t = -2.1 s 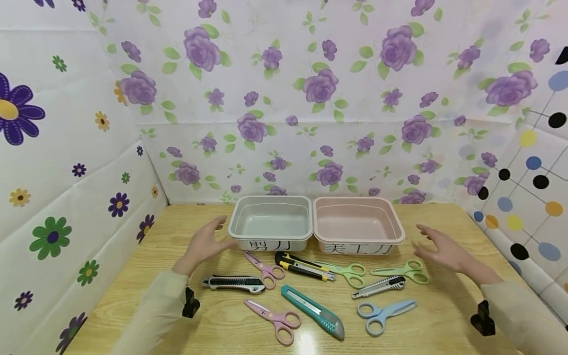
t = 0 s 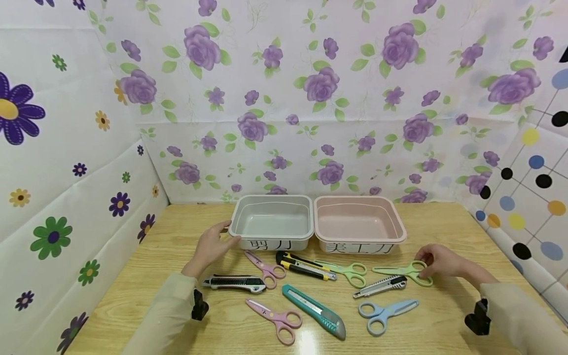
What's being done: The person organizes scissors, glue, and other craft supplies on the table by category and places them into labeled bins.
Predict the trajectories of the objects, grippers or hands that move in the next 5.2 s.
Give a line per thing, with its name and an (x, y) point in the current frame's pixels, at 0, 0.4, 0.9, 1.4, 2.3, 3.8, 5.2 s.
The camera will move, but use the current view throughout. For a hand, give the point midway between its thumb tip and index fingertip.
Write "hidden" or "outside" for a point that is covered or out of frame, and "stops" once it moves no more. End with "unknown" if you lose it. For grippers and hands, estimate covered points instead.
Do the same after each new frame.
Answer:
light green scissors: (405, 271) (405, 269) (406, 269) (410, 270) (415, 263) (379, 223) (330, 210)
right hand: (409, 267) (409, 264) (412, 265) (415, 263) (419, 255) (384, 215) (334, 203)

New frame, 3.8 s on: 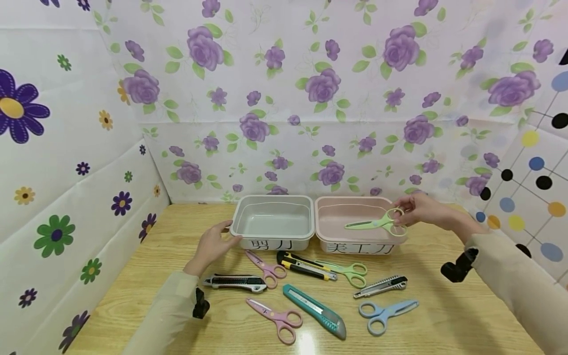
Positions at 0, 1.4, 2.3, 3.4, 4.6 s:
light green scissors: (380, 223) (331, 210) (302, 217) (287, 224) hidden
right hand: (385, 215) (335, 203) (306, 208) (291, 215) (299, 205)

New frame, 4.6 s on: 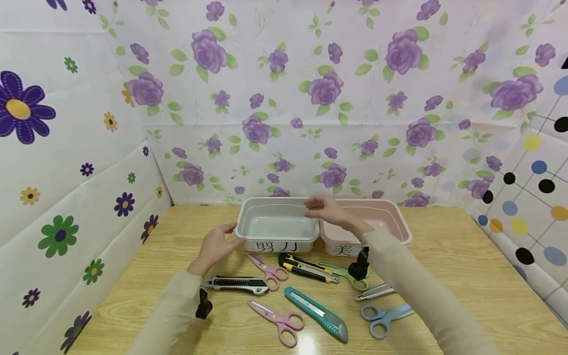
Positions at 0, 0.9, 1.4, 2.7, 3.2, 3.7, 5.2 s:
right hand: (301, 207) (340, 222) (356, 243) (394, 297) (399, 310) (398, 310) (399, 304)

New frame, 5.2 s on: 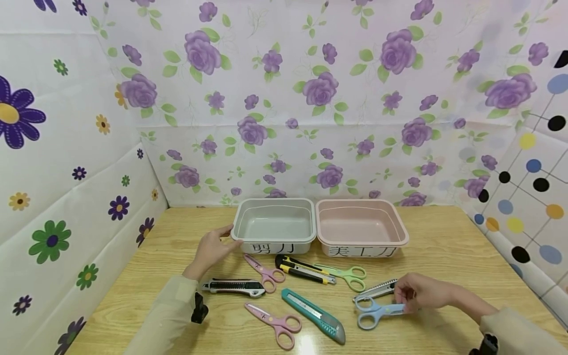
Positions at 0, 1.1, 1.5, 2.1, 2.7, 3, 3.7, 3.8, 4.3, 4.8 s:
light blue scissors: (382, 311) (356, 274) (342, 256) (333, 234) (320, 228) (315, 227) (299, 222) (296, 222) (285, 225) (279, 226)
right hand: (396, 305) (371, 269) (359, 251) (348, 231) (337, 226) (332, 224) (315, 221) (312, 221) (301, 224) (293, 227)

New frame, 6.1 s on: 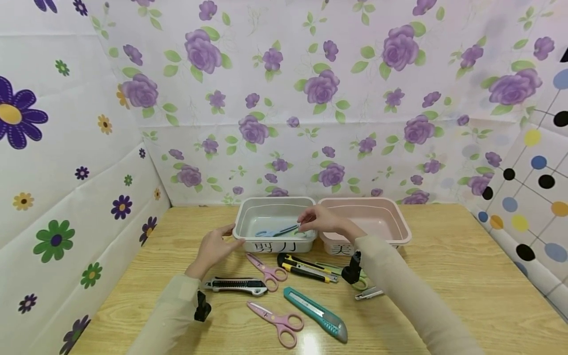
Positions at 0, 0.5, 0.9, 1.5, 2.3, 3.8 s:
right hand: (295, 225) (306, 229) (316, 239) (338, 257) (350, 270) (354, 273)

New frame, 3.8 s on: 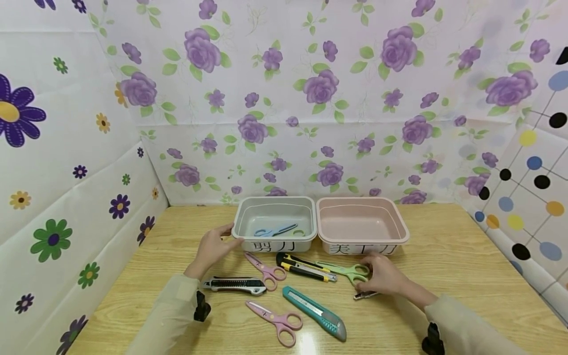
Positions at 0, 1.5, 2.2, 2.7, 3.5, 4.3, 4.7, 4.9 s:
light green scissors: (346, 271) (339, 262) (327, 237) (319, 228) (298, 221) (291, 218) (289, 219) (288, 228)
right hand: (353, 272) (346, 264) (334, 241) (324, 228) (305, 222) (297, 218) (293, 221) (291, 220)

